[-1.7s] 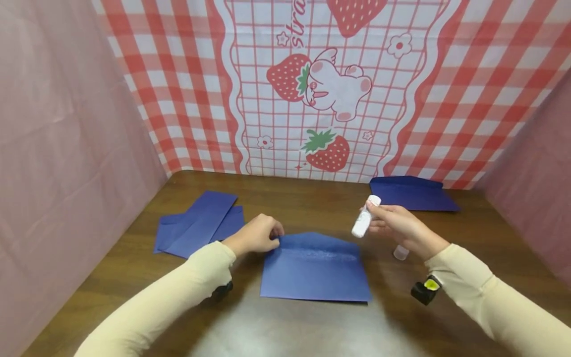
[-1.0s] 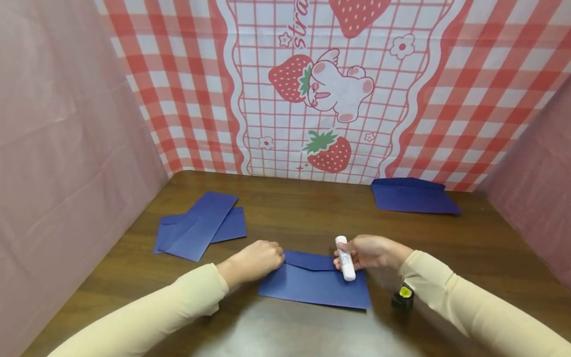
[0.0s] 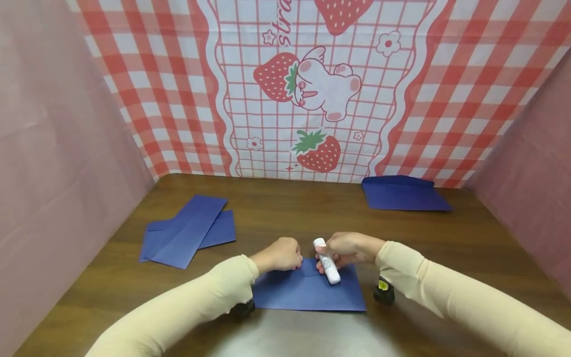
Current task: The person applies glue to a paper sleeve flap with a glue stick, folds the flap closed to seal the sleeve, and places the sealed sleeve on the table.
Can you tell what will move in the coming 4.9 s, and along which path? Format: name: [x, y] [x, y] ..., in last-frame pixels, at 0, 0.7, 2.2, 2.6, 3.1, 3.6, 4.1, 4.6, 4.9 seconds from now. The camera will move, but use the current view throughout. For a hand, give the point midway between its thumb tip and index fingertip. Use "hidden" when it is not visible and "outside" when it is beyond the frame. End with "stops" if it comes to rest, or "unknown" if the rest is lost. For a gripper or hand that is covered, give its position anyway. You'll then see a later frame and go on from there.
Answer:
blue paper envelope: [309, 287] [307, 286] [308, 285] [307, 283] [307, 281] [303, 282] [262, 270] [181, 221] [183, 223]
white glue stick: [327, 261] [316, 258] [322, 255] [323, 255] [337, 246] [364, 242] [372, 238] [365, 237] [365, 237]
left hand: [304, 261] [291, 262] [309, 270] [285, 260] [280, 254] [270, 264] [233, 243] [160, 201] [157, 202]
right hand: [320, 255] [310, 253] [316, 252] [315, 252] [329, 239] [357, 231] [369, 226] [360, 224] [361, 224]

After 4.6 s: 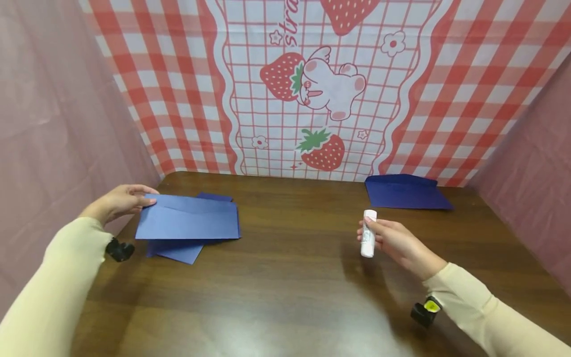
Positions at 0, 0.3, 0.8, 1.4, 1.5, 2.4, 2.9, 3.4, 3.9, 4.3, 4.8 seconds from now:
blue paper envelope: [407, 193] [407, 193] [407, 193] [407, 193] [407, 193] [407, 193] [353, 203] [323, 215] [325, 219] [322, 224] [319, 249]
white glue stick: [368, 234] [369, 234] [379, 228] [403, 222] [408, 222] [421, 229] [412, 228] [403, 226] [390, 221] [379, 216] [352, 222]
left hand: [168, 198] [164, 199] [209, 198] [335, 201] [352, 203] [376, 227] [329, 235] [295, 227] [290, 203] [286, 208] [279, 228]
right hand: [364, 221] [365, 221] [376, 216] [403, 210] [407, 210] [421, 217] unknown

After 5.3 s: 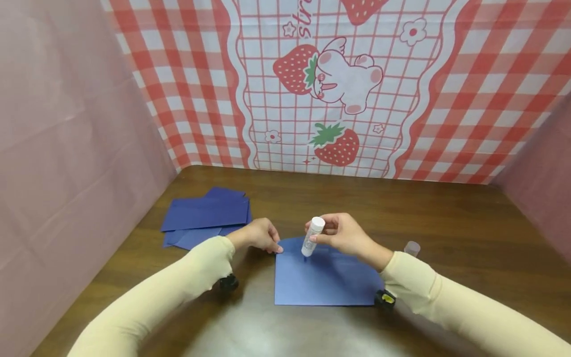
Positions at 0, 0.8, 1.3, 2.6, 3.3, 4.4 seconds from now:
blue paper envelope: [325, 276] [312, 276] [307, 276] [308, 261] [310, 263] [317, 263]
white glue stick: [312, 237] [285, 241] [285, 241] [285, 239] [306, 239] [361, 241]
right hand: [313, 231] [284, 239] [284, 242] [285, 238] [305, 240] [358, 241]

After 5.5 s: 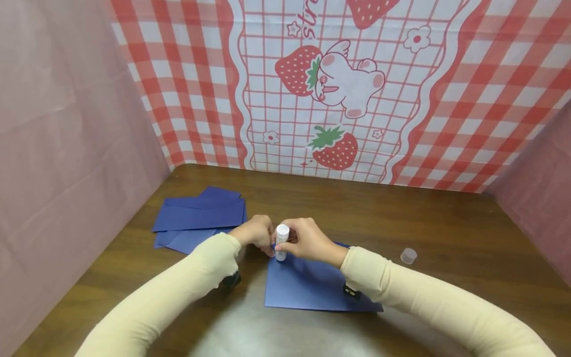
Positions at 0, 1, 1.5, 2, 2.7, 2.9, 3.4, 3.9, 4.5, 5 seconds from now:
white glue stick: [281, 243] [327, 248] [353, 250] [362, 246] [285, 241] [284, 242] [289, 245] [315, 247] [347, 248] [363, 249]
right hand: [281, 243] [327, 248] [353, 249] [357, 245] [286, 241] [285, 242] [289, 247] [316, 249] [347, 248] [363, 247]

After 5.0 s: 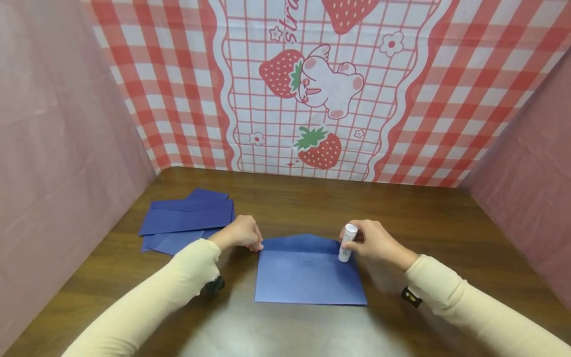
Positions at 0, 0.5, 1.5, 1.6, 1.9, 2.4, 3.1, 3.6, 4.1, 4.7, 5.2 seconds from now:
white glue stick: [347, 243] [365, 218] [337, 257] [336, 257] [335, 254] [317, 248] [317, 249] [340, 249] [340, 250] [309, 253] [313, 253]
left hand: [268, 245] [275, 237] [284, 253] [288, 251] [295, 250] [292, 253] [304, 254] [302, 252] [276, 253] [275, 254] [297, 259]
right hand: [347, 241] [359, 210] [329, 249] [329, 249] [328, 247] [313, 241] [312, 241] [331, 244] [332, 242] [302, 245] [308, 244]

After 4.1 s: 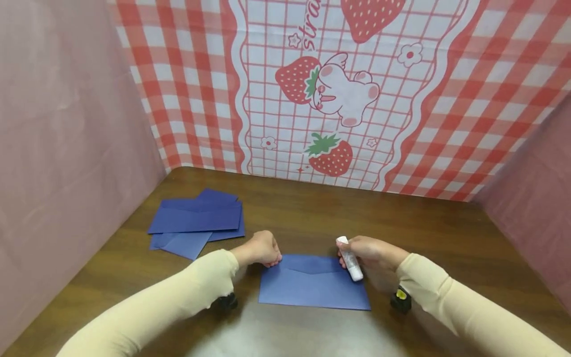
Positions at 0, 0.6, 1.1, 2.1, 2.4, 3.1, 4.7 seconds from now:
white glue stick: [350, 259] [318, 260] [322, 260] [352, 259] [353, 256] [367, 245] [369, 248]
left hand: [285, 258] [284, 260] [306, 265] [293, 257] [292, 256] [293, 264] unknown
right hand: [341, 250] [311, 252] [317, 251] [345, 253] [346, 249] [362, 231] [368, 233]

